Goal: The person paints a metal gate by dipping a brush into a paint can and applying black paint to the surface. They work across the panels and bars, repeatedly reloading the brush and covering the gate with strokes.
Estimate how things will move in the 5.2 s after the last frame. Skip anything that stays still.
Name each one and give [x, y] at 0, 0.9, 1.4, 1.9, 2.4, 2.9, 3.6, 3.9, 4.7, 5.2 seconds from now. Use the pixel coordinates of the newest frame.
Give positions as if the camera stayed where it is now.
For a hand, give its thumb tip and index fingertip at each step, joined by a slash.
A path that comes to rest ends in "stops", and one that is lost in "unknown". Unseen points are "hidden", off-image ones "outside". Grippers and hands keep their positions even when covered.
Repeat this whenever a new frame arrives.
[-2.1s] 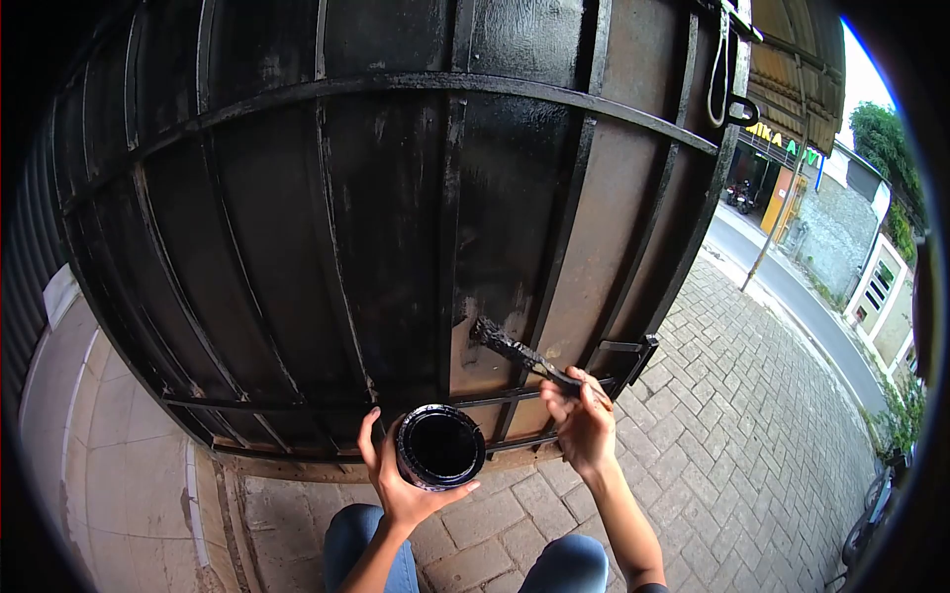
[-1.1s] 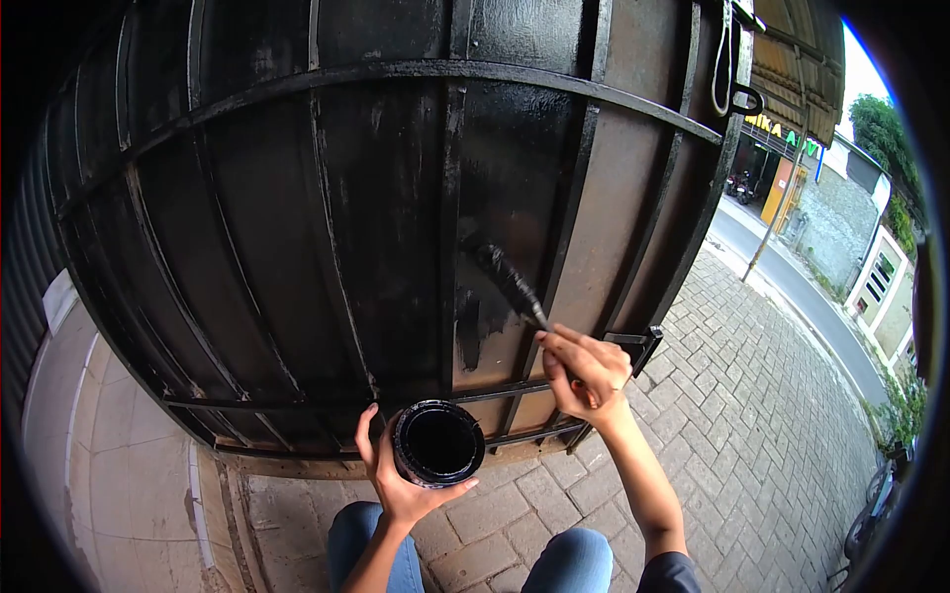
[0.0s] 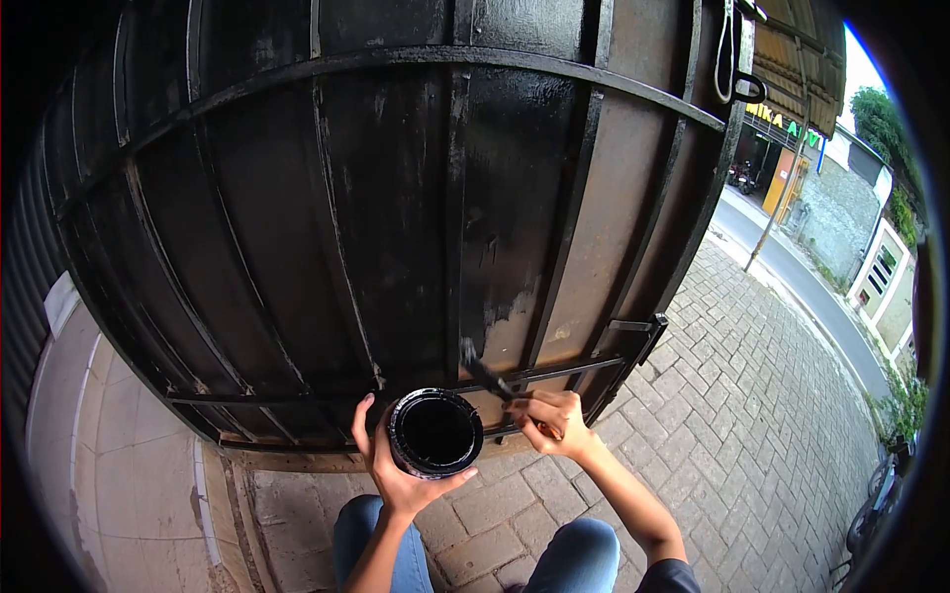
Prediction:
open can of black paint: [435, 433] [445, 435] [442, 435] [445, 438] [438, 437] [460, 451] [466, 443] [463, 439] [452, 438] [451, 439]
paintbrush with orange-tipped handle: [505, 391] [533, 364] [537, 388] [540, 358] [564, 312] [487, 447] [518, 436] [528, 427] [540, 372] [539, 368]
left hand: [474, 468]/[411, 413] [481, 470]/[415, 415] [479, 471]/[417, 417] [481, 474]/[420, 418] [477, 474]/[414, 418] [497, 478]/[423, 422] [501, 473]/[427, 416] [499, 469]/[434, 415] [490, 472]/[431, 420] [488, 472]/[432, 422]
right hand: [523, 415]/[513, 407] [550, 394]/[549, 384] [547, 420]/[539, 407] [530, 402]/[532, 383] [565, 348]/[562, 335] [487, 460]/[483, 450] [544, 434]/[529, 434] [569, 423]/[554, 419] [537, 394]/[544, 388] [529, 410]/[530, 391]

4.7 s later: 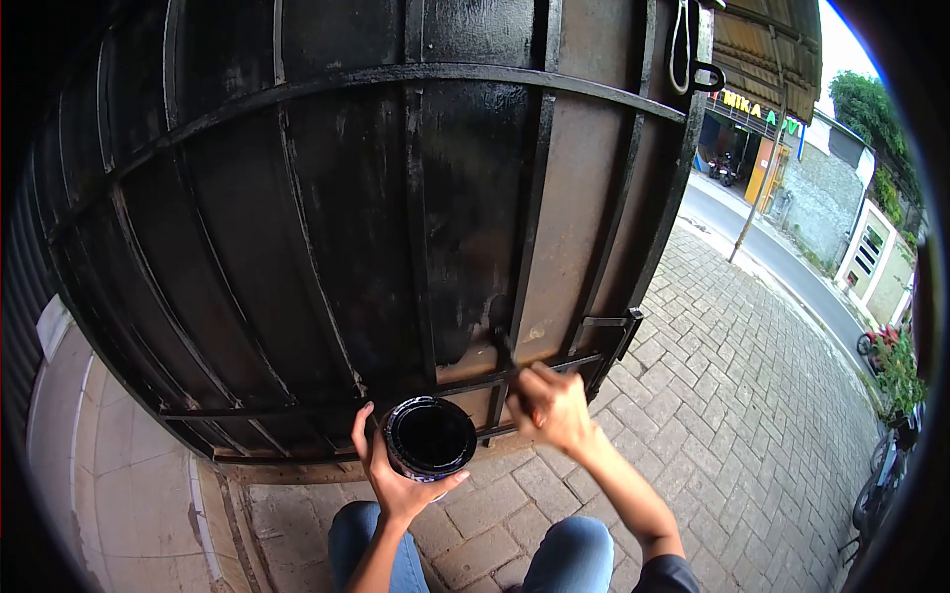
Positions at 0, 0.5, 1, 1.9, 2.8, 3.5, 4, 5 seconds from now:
paintbrush with orange-tipped handle: [512, 371] [512, 368] [518, 330] [495, 394] [510, 342] [494, 381] [488, 297] [472, 357]
right hand: [510, 393]/[517, 386] [506, 409]/[504, 390] [510, 369]/[513, 358] [505, 427]/[501, 416] [523, 371]/[518, 346] [493, 395]/[491, 381] [502, 335]/[493, 303] [490, 389]/[478, 364]

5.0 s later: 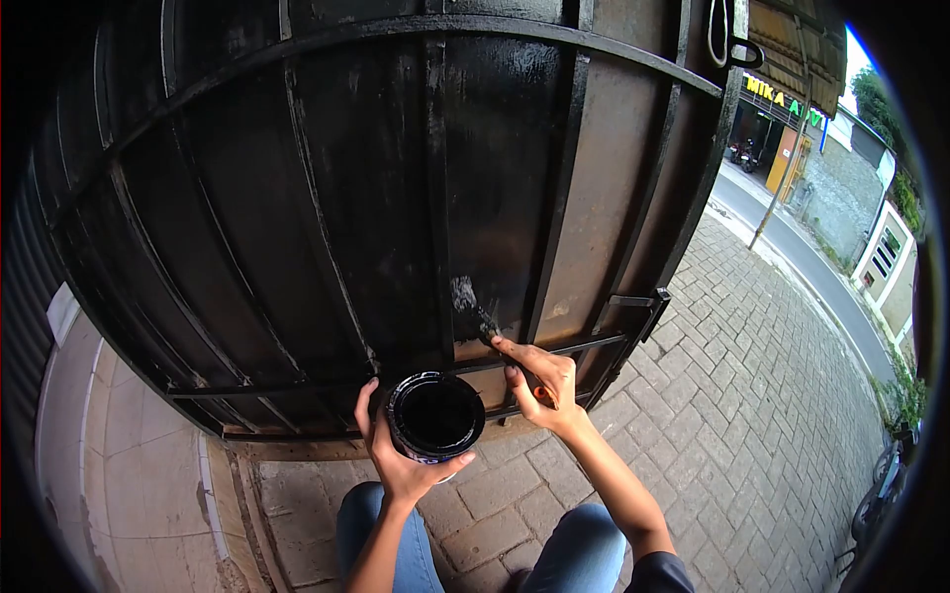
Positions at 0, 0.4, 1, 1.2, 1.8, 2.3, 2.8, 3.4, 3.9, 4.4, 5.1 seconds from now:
paintbrush with orange-tipped handle: [493, 335] [508, 368] [501, 355] [505, 354] [484, 354] [486, 359] [509, 369] [528, 352] [538, 361] [539, 360] [522, 349]
right hand: [511, 369]/[499, 342] [535, 390]/[511, 366] [522, 364]/[506, 347] [534, 358]/[525, 345] [496, 363]/[498, 353] [512, 369]/[509, 361] [524, 387]/[505, 364] [565, 363]/[568, 354] [562, 378]/[538, 357] [554, 381]/[538, 357] [543, 383]/[523, 349]

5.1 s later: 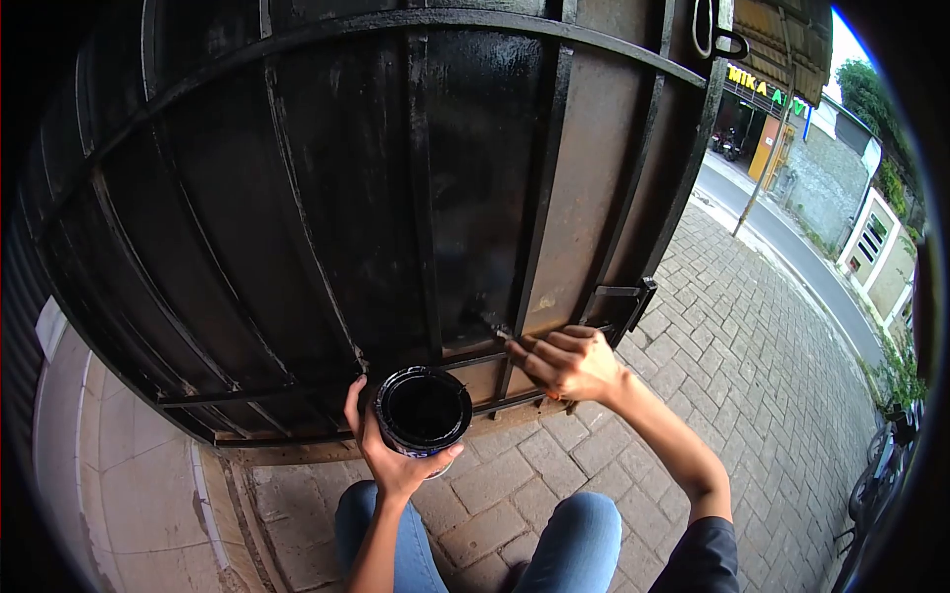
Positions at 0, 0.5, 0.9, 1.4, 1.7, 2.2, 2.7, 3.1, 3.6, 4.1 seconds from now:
paintbrush with orange-tipped handle: [511, 342] [509, 340] [516, 336] [539, 320] [520, 357] [533, 345] [566, 290] [523, 325] [505, 343] [592, 147]
right hand: [533, 376]/[511, 342] [534, 376]/[513, 344] [536, 359]/[516, 333] [561, 347]/[544, 320] [544, 389]/[520, 356] [558, 353]/[571, 348] [573, 315]/[570, 298] [525, 357]/[521, 328] [492, 358]/[503, 334] [568, 138]/[575, 126]

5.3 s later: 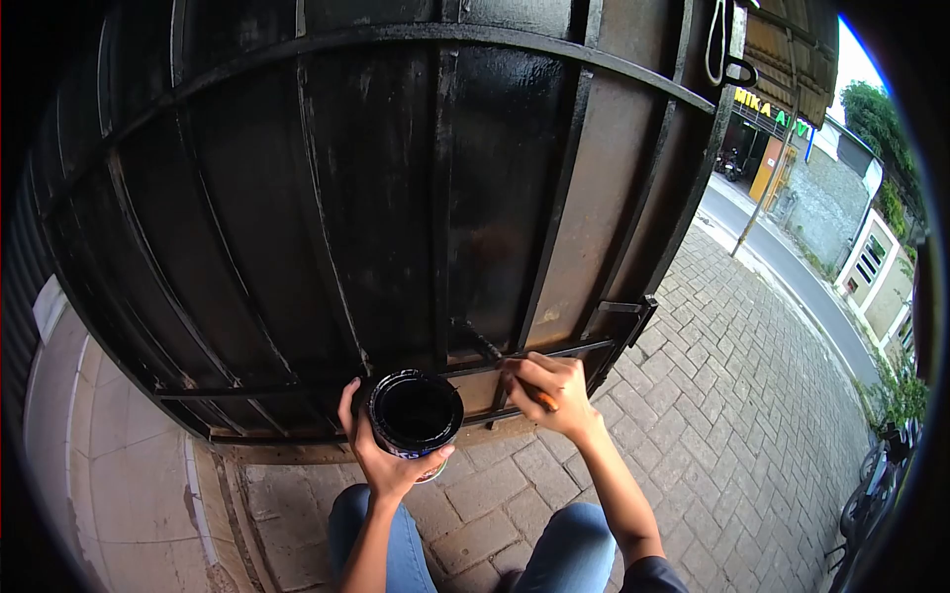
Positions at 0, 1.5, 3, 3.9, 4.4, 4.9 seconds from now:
open can of black paint: [414, 414] [450, 383] [447, 407] [453, 402] [448, 396] [447, 394]
paintbrush with orange-tipped handle: [505, 362] [575, 420] [521, 415] [510, 399] [499, 402] [496, 400]
left hand: [451, 446]/[396, 397] [493, 424]/[394, 346] [488, 432]/[397, 379] [496, 435]/[410, 374] [490, 426]/[403, 371] [491, 425]/[401, 369]
right hand: [516, 378]/[511, 367] [625, 450]/[619, 426] [541, 419]/[539, 402] [554, 388]/[538, 382] [543, 391]/[529, 390] [540, 391]/[529, 388]

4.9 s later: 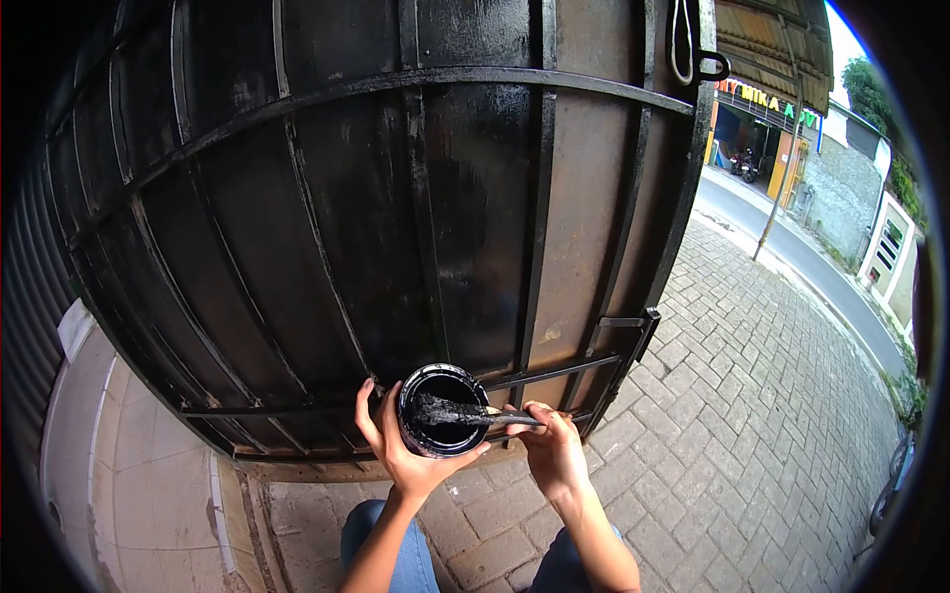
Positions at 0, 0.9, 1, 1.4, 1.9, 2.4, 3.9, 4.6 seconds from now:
open can of black paint: [442, 411] [385, 431] [381, 431] [390, 432] [393, 435] [395, 430] [414, 429] [405, 431]
paintbrush with orange-tipped handle: [493, 417] [517, 446] [510, 444] [496, 433] [482, 424] [512, 418] [485, 419] [487, 440]
left hand: [485, 441]/[399, 388] [420, 467]/[368, 412] [415, 466]/[366, 411] [424, 469]/[376, 413] [429, 471]/[372, 410] [427, 466]/[367, 403] [449, 465]/[399, 412] [437, 467]/[389, 409]
right hand: [535, 408]/[525, 405] [549, 469]/[542, 457] [540, 470]/[535, 459] [527, 451]/[517, 450] [501, 437]/[496, 425] [522, 437]/[523, 426] [501, 430]/[498, 423] [503, 454]/[503, 451]

